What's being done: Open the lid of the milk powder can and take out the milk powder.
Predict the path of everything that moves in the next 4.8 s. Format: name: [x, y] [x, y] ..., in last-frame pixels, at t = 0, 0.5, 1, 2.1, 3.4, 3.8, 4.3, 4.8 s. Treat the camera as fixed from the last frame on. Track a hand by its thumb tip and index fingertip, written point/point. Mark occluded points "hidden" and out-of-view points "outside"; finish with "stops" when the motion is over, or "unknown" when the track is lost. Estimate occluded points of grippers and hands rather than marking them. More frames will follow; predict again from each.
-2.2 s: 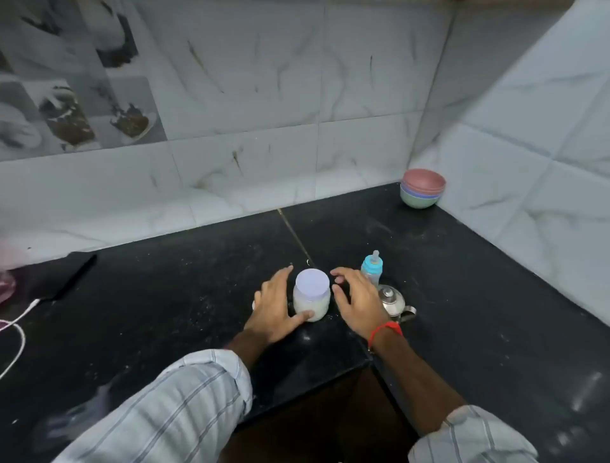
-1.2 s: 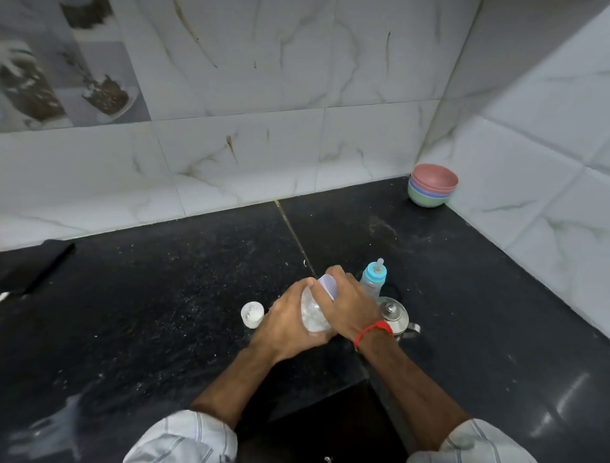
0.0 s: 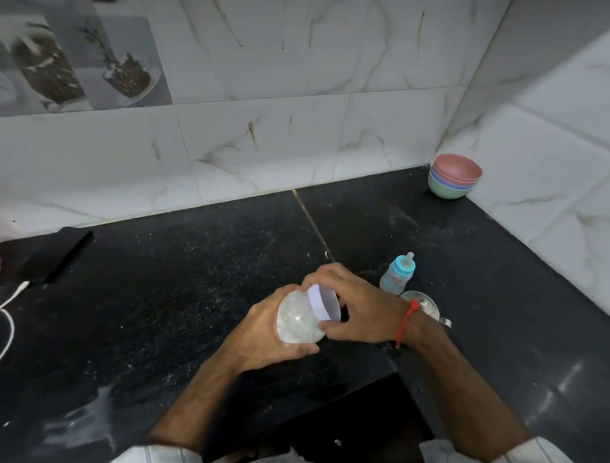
clear milk powder jar: [299, 319] [260, 303] [285, 308] [265, 300] [247, 311] [255, 314] [236, 312] [220, 316]
lavender jar lid: [324, 303] [330, 338] stops
pale green measuring scoop: hidden [275, 289] [299, 298] [298, 277] [262, 298] [273, 288] [284, 277] [287, 300]
left hand: [319, 353]/[308, 288] [281, 334]/[258, 274] [300, 347]/[285, 277] [284, 333]/[258, 274] [266, 344]/[240, 283] [274, 348]/[253, 283] [259, 343]/[226, 288] [245, 345]/[210, 291]
right hand: [320, 326]/[303, 288] [322, 357]/[341, 354] [306, 297]/[304, 291] [315, 274]/[316, 281] [265, 298]/[273, 300] [263, 310]/[269, 314] [304, 276]/[306, 283] [298, 303]/[302, 308]

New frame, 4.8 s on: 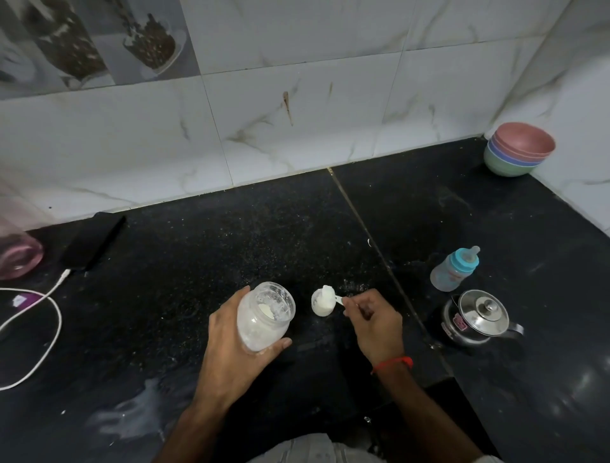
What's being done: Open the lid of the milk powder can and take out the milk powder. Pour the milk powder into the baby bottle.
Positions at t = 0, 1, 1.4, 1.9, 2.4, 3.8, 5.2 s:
clear milk powder jar: [264, 317] [284, 317] [279, 301] stops
lavender jar lid: [380, 343] [377, 342] [386, 344] [394, 346] [367, 349] [324, 374] [324, 374]
pale green measuring scoop: [333, 297] [294, 312] [290, 295] stops
small white cup: [322, 304] [322, 304] [322, 304] [322, 304] [322, 304] [322, 304] [335, 294]
clear baby bottle: [447, 276] [447, 276] [447, 276] [447, 276] [447, 276] [369, 354] [317, 353]
blue bottle cap with nipple: [466, 259] [466, 259] [466, 259] [466, 259] [466, 259] [380, 327] [358, 294]
small steel kettle: [476, 318] [476, 318] [485, 317] [487, 325] [505, 332] stops
left hand: [292, 350]/[252, 289] [313, 342]/[272, 292] [310, 328]/[235, 282] [390, 360]/[388, 327] [379, 360]/[359, 314] [399, 378]/[392, 340] [342, 371]/[329, 346]
right hand: [345, 301]/[349, 307] [359, 358]/[374, 319] [444, 310]/[470, 294] [454, 317]/[487, 288] [462, 282]/[490, 253] [428, 353]/[421, 307] [330, 309]/[335, 281]

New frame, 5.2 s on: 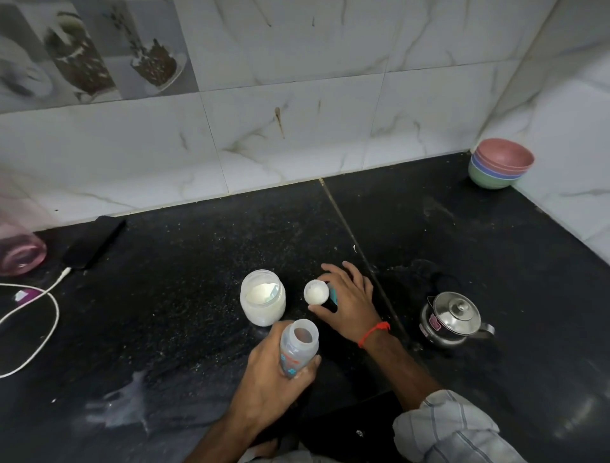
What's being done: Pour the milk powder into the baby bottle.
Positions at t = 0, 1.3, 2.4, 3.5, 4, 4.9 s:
small white cup: [316, 293] [430, 305] [449, 289] [465, 282] [470, 280] [480, 296]
clear baby bottle: [297, 348] [384, 332] [410, 318] [415, 316] [416, 314] [405, 318]
left hand: [316, 361]/[304, 337] [408, 349]/[403, 318] [439, 335]/[425, 295] [443, 333]/[429, 293] [441, 333]/[429, 293] [429, 337]/[419, 300]
right hand: [311, 308]/[318, 281] [420, 321]/[408, 292] [447, 307]/[441, 275] [458, 303]/[461, 273] [459, 302]/[464, 271] [490, 299]/[484, 275]

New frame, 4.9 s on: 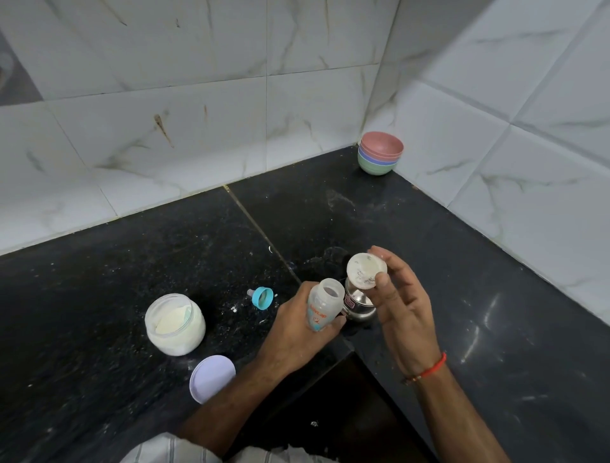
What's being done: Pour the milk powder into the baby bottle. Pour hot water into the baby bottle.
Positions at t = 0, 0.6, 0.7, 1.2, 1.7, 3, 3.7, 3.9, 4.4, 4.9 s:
small white cup: [366, 271] [354, 275] [355, 276] [353, 273] [338, 277] [266, 327] stops
clear baby bottle: [324, 305] [325, 307] [325, 306] [324, 305] [319, 305] [244, 317] [311, 309] [319, 310] [337, 314] [341, 319]
small steel kettle: [359, 301] [359, 301] [359, 301] [359, 301] [359, 301] [359, 301] [392, 292] [421, 282] [515, 266] [549, 274]
left hand: [342, 317]/[328, 286] [341, 319]/[327, 287] [342, 318]/[328, 285] [340, 317]/[326, 281] [336, 315]/[323, 283] [268, 320]/[238, 295] [327, 319]/[310, 292] [335, 320]/[318, 293] [354, 325]/[338, 297] [357, 332]/[340, 302]
right hand: [376, 272]/[372, 252] [347, 284]/[354, 256] [346, 288]/[352, 257] [341, 291]/[338, 266] [332, 294]/[331, 265] [305, 307]/[307, 293] [380, 290]/[388, 304] [396, 281]/[402, 288] [395, 269]/[405, 269] [384, 270]/[391, 265]

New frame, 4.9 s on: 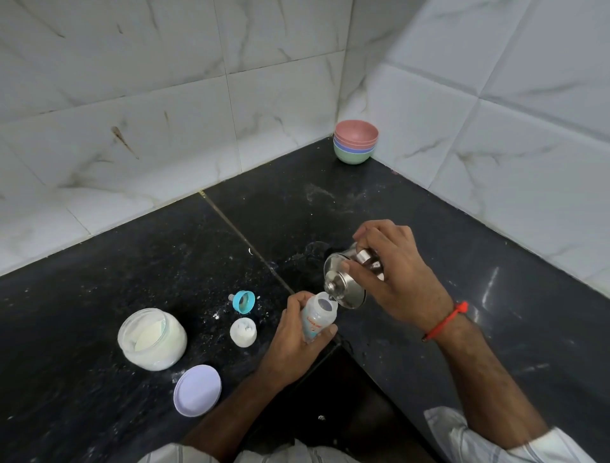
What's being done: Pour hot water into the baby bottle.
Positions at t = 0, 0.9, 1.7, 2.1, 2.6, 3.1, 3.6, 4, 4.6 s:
clear baby bottle: [318, 316] [317, 318] [316, 319] [315, 323] [313, 326] [313, 327] [313, 328] [313, 323] [295, 316]
small steel kettle: [351, 277] [336, 276] [334, 273] [336, 271] [338, 269] [339, 267] [342, 262] [343, 265] [336, 287]
left hand: [335, 327]/[317, 298] [334, 328]/[316, 299] [331, 331]/[315, 302] [329, 333]/[313, 305] [327, 336]/[313, 309] [327, 338]/[313, 311] [327, 340]/[314, 312] [326, 335]/[313, 309] [311, 324]/[294, 300]
right hand: [346, 263]/[356, 257] [330, 265]/[340, 254] [326, 268]/[333, 253] [330, 266]/[337, 250] [331, 263]/[339, 248] [331, 262]/[340, 247] [334, 260]/[342, 243] [336, 258]/[347, 250] [352, 270]/[366, 281]

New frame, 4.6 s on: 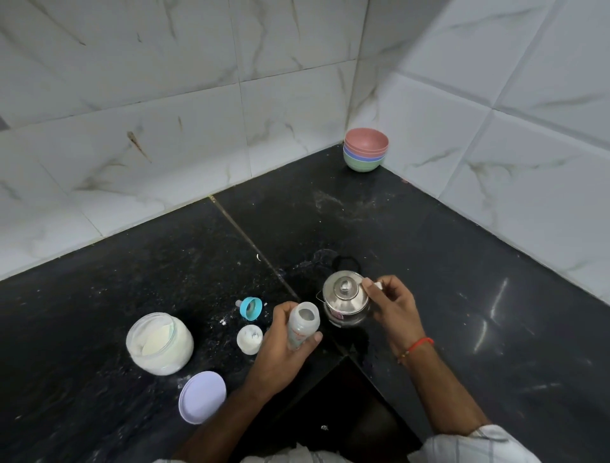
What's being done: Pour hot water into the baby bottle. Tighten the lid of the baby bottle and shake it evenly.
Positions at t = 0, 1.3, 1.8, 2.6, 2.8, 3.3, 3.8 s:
clear baby bottle: [302, 326] [220, 318] [283, 309] [304, 295] [303, 296] [306, 299] [306, 302]
blue bottle cap with nipple: [250, 307] [248, 270] [297, 281] [324, 267] [325, 268] [327, 270] [326, 274]
small steel kettle: [345, 298] [336, 309] stops
left hand: [319, 334]/[302, 309] [243, 321]/[217, 300] [309, 312]/[290, 282] [332, 302]/[315, 267] [331, 304]/[315, 270] [332, 307]/[317, 271] [331, 313]/[318, 274]
right hand: [361, 280]/[375, 292] [254, 282]/[262, 268] [293, 297]/[295, 269] [321, 275]/[322, 250] [317, 275]/[321, 256] [324, 276]/[322, 258] [323, 284]/[324, 261]

